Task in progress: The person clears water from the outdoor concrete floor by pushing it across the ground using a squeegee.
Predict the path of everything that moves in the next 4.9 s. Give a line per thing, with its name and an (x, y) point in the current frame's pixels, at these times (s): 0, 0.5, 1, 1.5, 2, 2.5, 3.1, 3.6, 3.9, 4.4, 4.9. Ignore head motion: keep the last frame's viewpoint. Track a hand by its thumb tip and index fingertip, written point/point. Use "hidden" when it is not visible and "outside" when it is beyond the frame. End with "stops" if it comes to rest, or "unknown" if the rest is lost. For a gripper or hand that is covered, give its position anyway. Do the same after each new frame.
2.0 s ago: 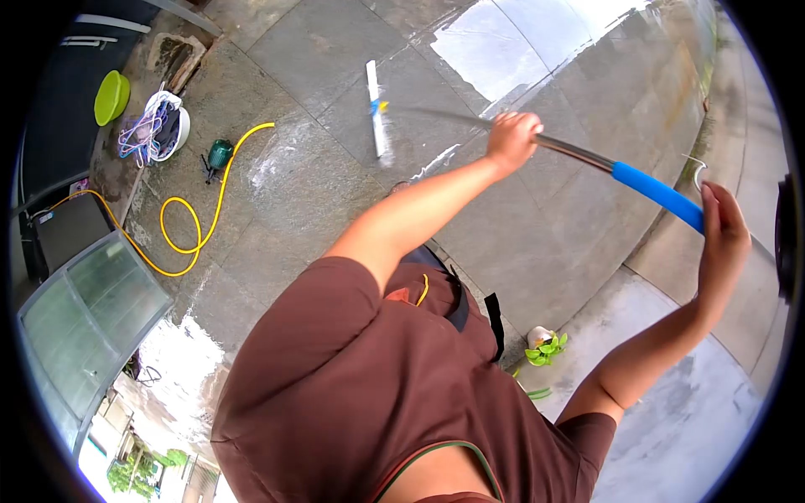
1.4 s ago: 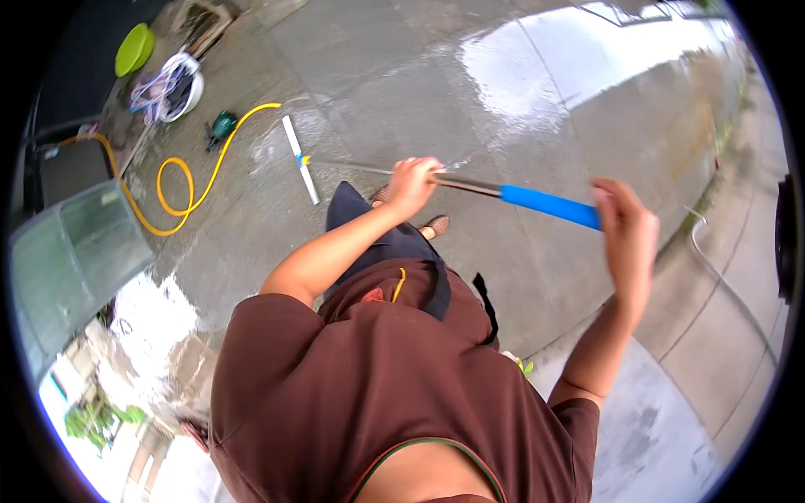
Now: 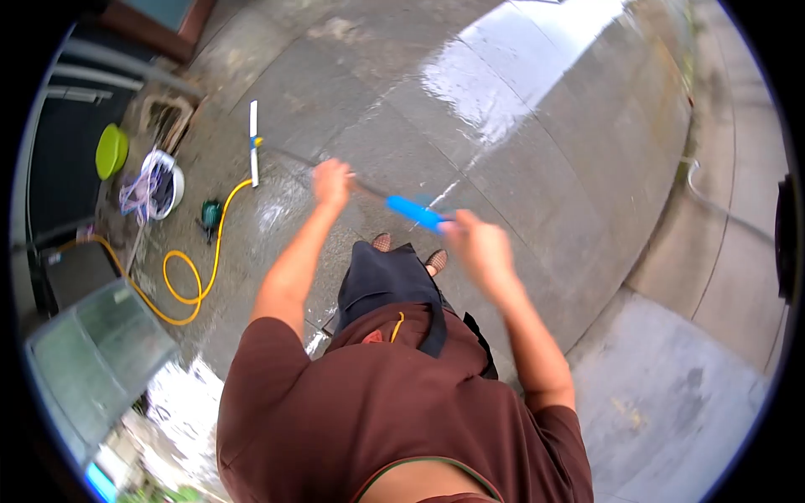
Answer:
long-handled floor squeegee with blue grip: (358, 184) (488, 204) (552, 243) (513, 178) (637, 227) (605, 165) (646, 189) (612, 280) (646, 231) (643, 278) (675, 249)
left hand: (349, 177)/(345, 176) (508, 243)/(510, 241) (545, 282)/(549, 276) (475, 153)/(471, 148) (615, 256)/(616, 251) (577, 162)/(571, 155) (623, 224)/(623, 220) (583, 317)/(583, 315) (613, 239)/(613, 240) (616, 305)/(617, 304) (651, 263)/(652, 265)
right hand: (446, 228)/(452, 226) (595, 346)/(593, 344) (613, 390)/(610, 385) (571, 237)/(571, 239) (666, 326)/(665, 326) (651, 232)/(648, 231) (672, 281)/(670, 283) (625, 389)/(621, 388) (642, 293)/(637, 296) (653, 364)/(650, 363) (681, 303)/(679, 306)

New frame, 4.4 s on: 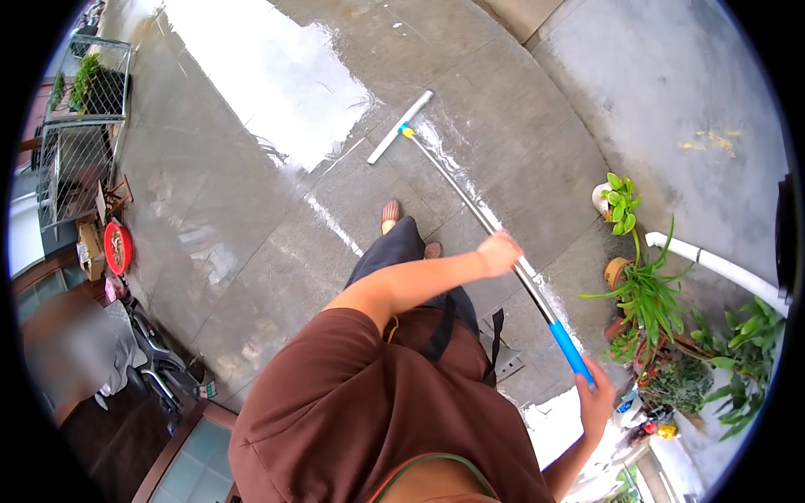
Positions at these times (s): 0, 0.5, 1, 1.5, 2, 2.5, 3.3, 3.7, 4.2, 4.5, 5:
long-handled floor squeegee with blue grip: (478, 215) (440, 76) (419, 51) outside outside (315, 10) outside outside outside outside outside
left hand: (507, 267)/(509, 259) (469, 128)/(473, 124) (458, 106)/(463, 95) (377, 22)/(376, 17) (346, 43)/(339, 51) (343, 41)/(344, 47) outside outside outside outside outside
right hand: (579, 379)/(587, 360) (548, 197)/(557, 182) (557, 139)/(559, 127) outside outside outside unknown

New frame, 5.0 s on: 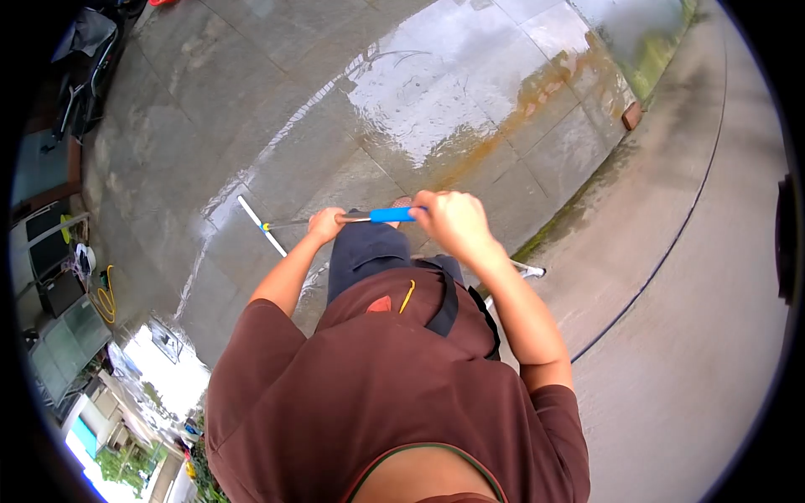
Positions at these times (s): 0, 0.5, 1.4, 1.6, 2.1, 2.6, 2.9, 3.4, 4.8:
long-handled floor squeegee with blue grip: (348, 219) (540, 106) (575, 54) (545, 54) outside (684, 5) (676, 3) outside outside
left hand: (345, 222)/(345, 217) (521, 117)/(524, 114) (535, 77)/(538, 74) (505, 84)/(505, 81) (589, 8)/outside (673, 9)/(672, 8) (664, 9)/(666, 7) outside (670, 14)/(671, 13)
right hand: (416, 214)/(424, 211) (651, 124)/(650, 119) (646, 46)/(640, 41) (602, 23)/(597, 22) outside unknown

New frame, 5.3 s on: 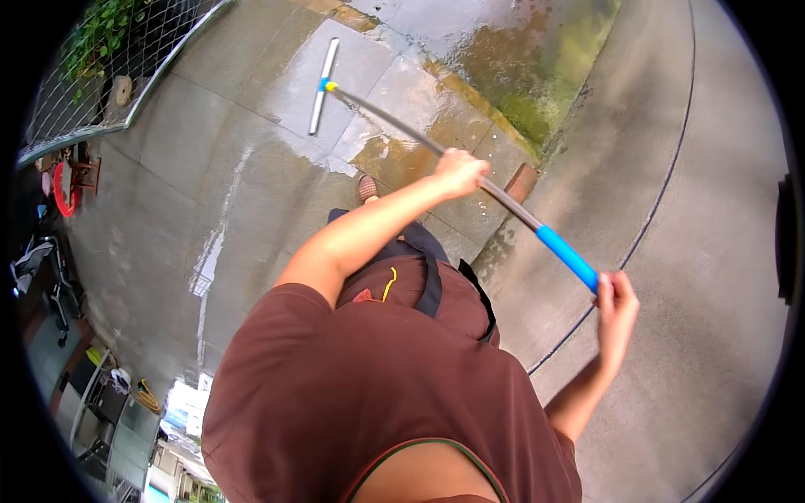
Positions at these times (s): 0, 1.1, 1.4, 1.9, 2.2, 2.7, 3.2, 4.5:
long-handled floor squeegee with blue grip: (436, 148) (521, 324) (508, 308) (468, 253) (388, 298) (351, 262) (420, 101) outside
left hand: (475, 180)/(479, 177) (520, 363)/(520, 361) (498, 341)/(499, 340) (470, 260)/(476, 256) (371, 275)/(371, 270) (344, 241)/(345, 234) (483, 163)/(488, 114) outside
right hand: (605, 278)/(600, 285) (542, 454)/(550, 448) (517, 431)/(524, 425) (527, 364)/(539, 351) (471, 342)/(471, 326) (420, 285)/(434, 274) (564, 285)/(580, 268) outside

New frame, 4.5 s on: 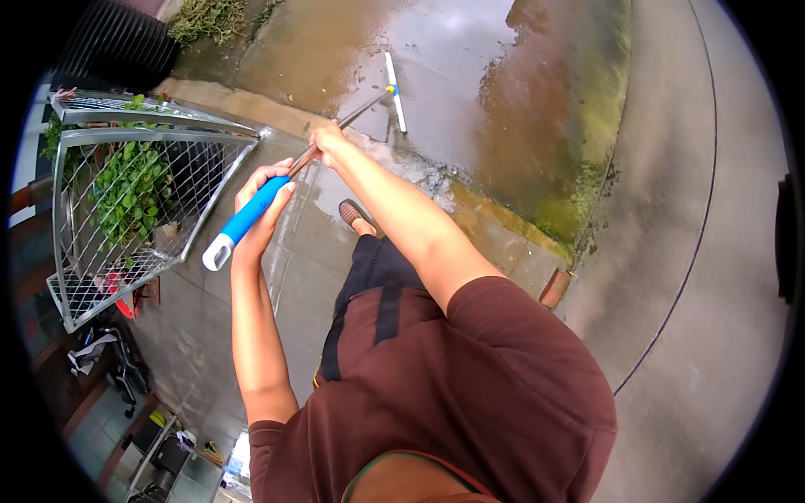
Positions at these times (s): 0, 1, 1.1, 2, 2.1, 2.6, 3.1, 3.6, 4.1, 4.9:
long-handled floor squeegee with blue grip: (312, 151) (294, 50) (263, 43) (457, 105) (440, 88) (279, 19) outside (394, 13) (236, 24) (200, 64)
left hand: (291, 187)/(289, 173) (234, 54)/(237, 49) (208, 44)/(211, 39) (416, 69)/(420, 66) (399, 55)/(403, 53) (167, 19)/(169, 18) (222, 6)/(223, 6) (357, 6)/(358, 4) (201, 21)/(202, 15) (167, 72)/(168, 64)
right hand: (312, 136)/(334, 121) (309, 58)/(345, 57) (279, 49)/(309, 48) (471, 123)/(469, 127) (453, 108)/(451, 113) (246, 39)/(277, 54) (294, 8)/(306, 13) (407, 20)/(407, 25) (237, 36)/(257, 37) (206, 73)/(214, 73)

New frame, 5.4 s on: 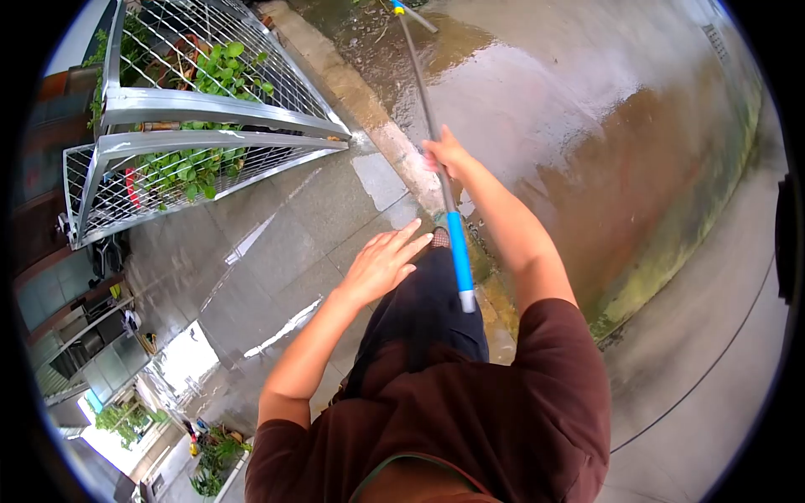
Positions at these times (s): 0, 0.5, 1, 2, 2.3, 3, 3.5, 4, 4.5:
long-handled floor squeegee with blue grip: (434, 135) (486, 230) (429, 121) (382, 362) (363, 407) (292, 416) (278, 424) (248, 418) (212, 423)
left hand: (413, 267)/(427, 238) (429, 290)/(434, 274) (443, 277)/(446, 263) (416, 353)/(406, 341) (360, 386)/(354, 384) (300, 392)/(301, 389) (296, 404)/(298, 404) (268, 399)/(270, 393) (223, 408)/(225, 405)
right hand: (423, 144)/(441, 126) (503, 294)/(508, 270) (433, 142)/(440, 122) (494, 409)/(480, 392) (410, 421)/(383, 410) (263, 437)/(262, 435) (228, 430)/(229, 429) (206, 432)/(205, 429) (182, 432)/(180, 431)

